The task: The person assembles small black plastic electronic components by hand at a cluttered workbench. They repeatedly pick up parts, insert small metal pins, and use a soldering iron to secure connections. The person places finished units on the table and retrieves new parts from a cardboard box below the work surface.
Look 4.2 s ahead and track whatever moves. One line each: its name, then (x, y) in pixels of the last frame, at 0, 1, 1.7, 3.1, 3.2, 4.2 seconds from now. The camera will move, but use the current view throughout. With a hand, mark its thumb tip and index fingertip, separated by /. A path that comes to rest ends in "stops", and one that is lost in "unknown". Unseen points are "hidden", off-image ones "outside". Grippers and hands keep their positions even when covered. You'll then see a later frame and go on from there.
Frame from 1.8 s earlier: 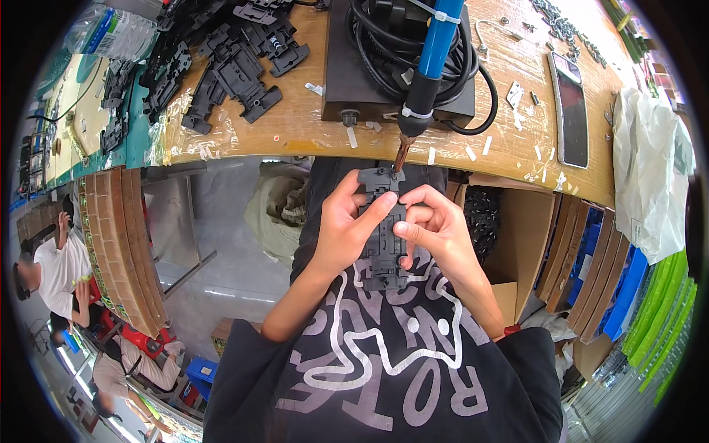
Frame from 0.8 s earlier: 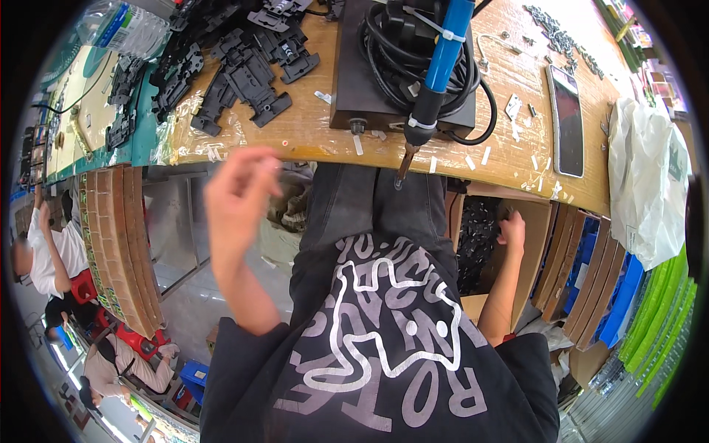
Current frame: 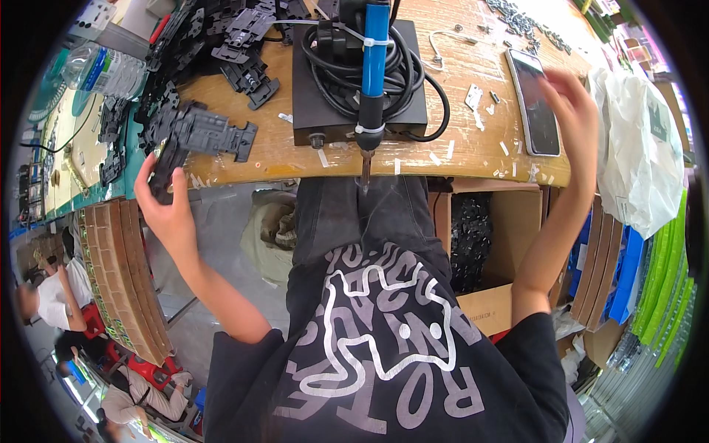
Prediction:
black plastic chassis plate: (168, 164) (140, 158) (384, 259) (374, 300) (375, 304) (370, 248)
small metal pin: hidden (582, 130) (430, 244) hidden hidden hidden
left hand: (177, 167)/(155, 154) (172, 186)/(140, 175) (338, 277)/(378, 266) (375, 277)/(401, 260) (376, 281)/(403, 263) (367, 220)/(366, 207)
right hand: (547, 86)/(545, 76) (584, 143)/(584, 128) (432, 253)/(443, 240) (415, 270)/(433, 256) (413, 271)/(431, 256) (387, 248)/(390, 235)

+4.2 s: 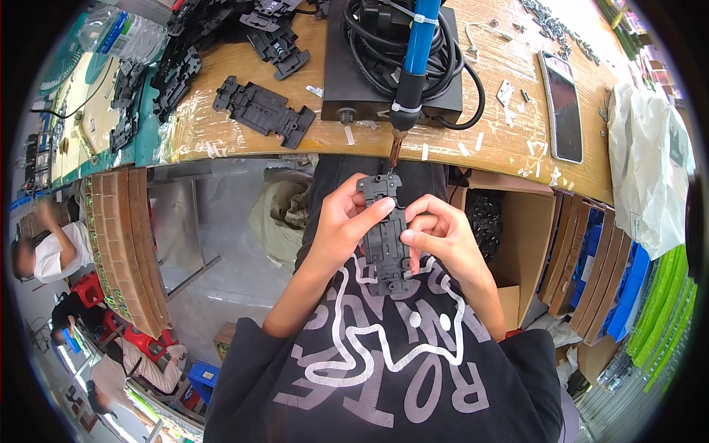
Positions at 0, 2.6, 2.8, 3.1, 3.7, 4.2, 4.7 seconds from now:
right hand: (405, 235)/(409, 222) (403, 227)/(407, 215) (403, 227)/(407, 215) (404, 226)/(408, 214) (404, 223)/(408, 212) stops

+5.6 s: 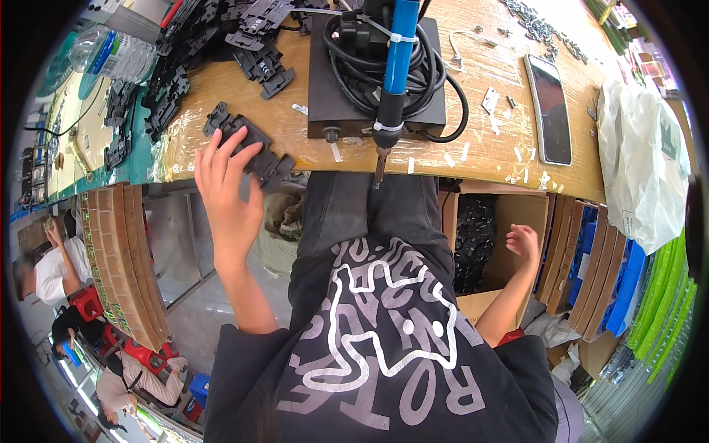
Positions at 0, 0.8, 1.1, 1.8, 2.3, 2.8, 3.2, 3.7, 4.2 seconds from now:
black plastic chassis plate: (248, 145) (321, 224) (358, 236) (341, 225) (353, 229) (359, 239) (359, 250) (360, 261) (385, 275)
small metal pin: (511, 102) (512, 105) (513, 105) (503, 132) (430, 216) (427, 209) (424, 214) (424, 222) (433, 234)
left hand: (247, 179)/(258, 148) (320, 231)/(314, 200) (358, 246)/(355, 217) (352, 239)/(334, 214) (366, 240)/(342, 226) (375, 252)/(346, 240) (379, 262)/(341, 254) (380, 277)/(341, 267) (383, 252)/(393, 241)
right hand: (513, 226)/(513, 228) (509, 103)/(514, 98) (509, 93)/(515, 94) (511, 137)/(513, 127) (437, 221)/(442, 207) (431, 216)/(440, 204) (428, 218)/(437, 209) (429, 226)/(438, 216) (436, 234)/(451, 221)

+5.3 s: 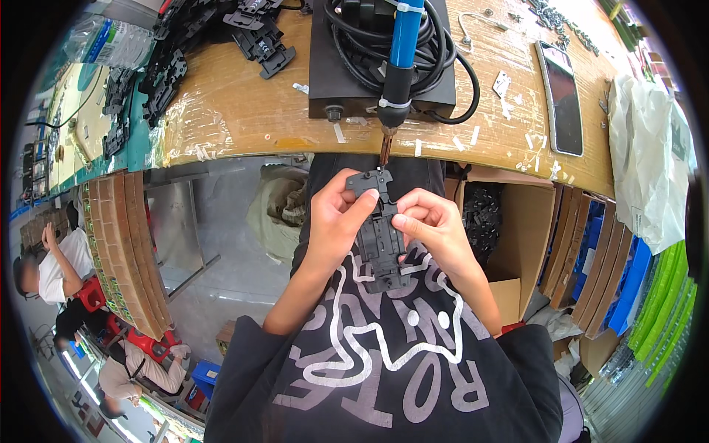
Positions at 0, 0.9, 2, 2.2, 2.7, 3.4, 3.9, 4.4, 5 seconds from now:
black plastic chassis plate: (378, 229) (380, 228) (380, 225) (380, 224) (378, 223) (380, 224) (468, 210) hidden hidden
black plastic chassis plate: (164, 85) (164, 85) (164, 85) (164, 85) (164, 85) (164, 85) (164, 85) (164, 70) (173, 96)
left hand: (375, 191)/(372, 187) (376, 191)/(374, 184) (375, 185)/(374, 176) (375, 184)/(375, 175) (374, 183)/(373, 174) (376, 183)/(375, 176) (359, 208)/(354, 200) (196, 70)/(188, 54) (168, 111)/(160, 99)

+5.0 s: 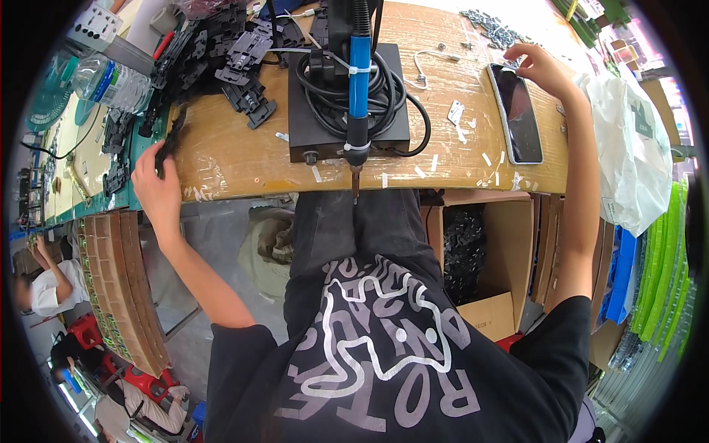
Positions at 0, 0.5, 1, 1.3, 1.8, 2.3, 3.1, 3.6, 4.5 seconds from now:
black plastic chassis plate: (171, 142) (159, 160) (183, 163) (204, 168) (214, 173) (246, 188) (376, 240) (378, 245) (373, 246)
small metal pin: hidden hidden hidden hidden hidden hidden (415, 203) (417, 213) (407, 216)
left hand: (167, 155)/(158, 143) (164, 183)/(160, 173) (187, 188)/(184, 175) (208, 196)/(204, 182) (216, 199)/(214, 187) (260, 225)/(251, 201) (365, 265)/(363, 252) (363, 268)/(365, 254) (356, 267)/(358, 255)
right hand: (520, 70)/(509, 58) (519, 70)/(510, 65) (519, 67)/(513, 62) (515, 64)/(514, 61) (506, 67)/(505, 64) (513, 53)/(511, 47) (420, 211)/(427, 197) (421, 216)/(427, 206) (411, 219)/(418, 208)

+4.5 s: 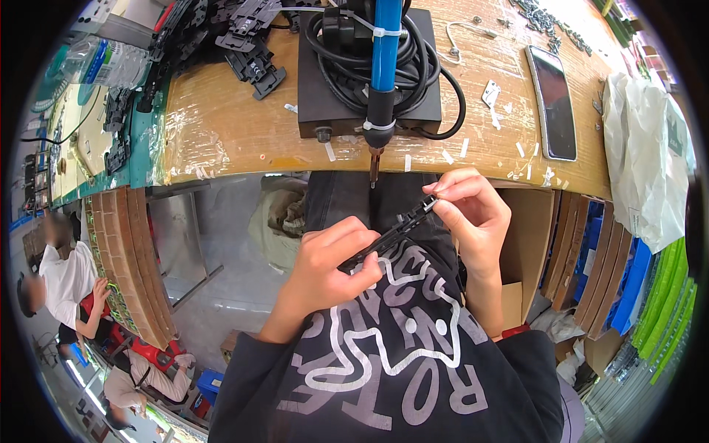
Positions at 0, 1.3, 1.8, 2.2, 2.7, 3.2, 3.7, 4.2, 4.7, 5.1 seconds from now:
black plastic chassis plate: (390, 236) (388, 238) (388, 270) (354, 295) (371, 248) (371, 240) stops
left hand: (370, 255)/(373, 243) (363, 257)/(369, 245) (380, 259)/(394, 243) (373, 262)/(402, 256) (367, 212)/(368, 202) (364, 204)/(364, 197) (365, 208)/(365, 199) (365, 202)/(364, 194) stops
right hand: (434, 208)/(443, 197) (431, 208)/(436, 197) (434, 243)/(432, 231) (404, 258)/(400, 250) (392, 218)/(386, 216) (388, 224)/(384, 213) (390, 228)/(386, 216) (388, 221)/(384, 213) (390, 218)/(384, 207) unknown

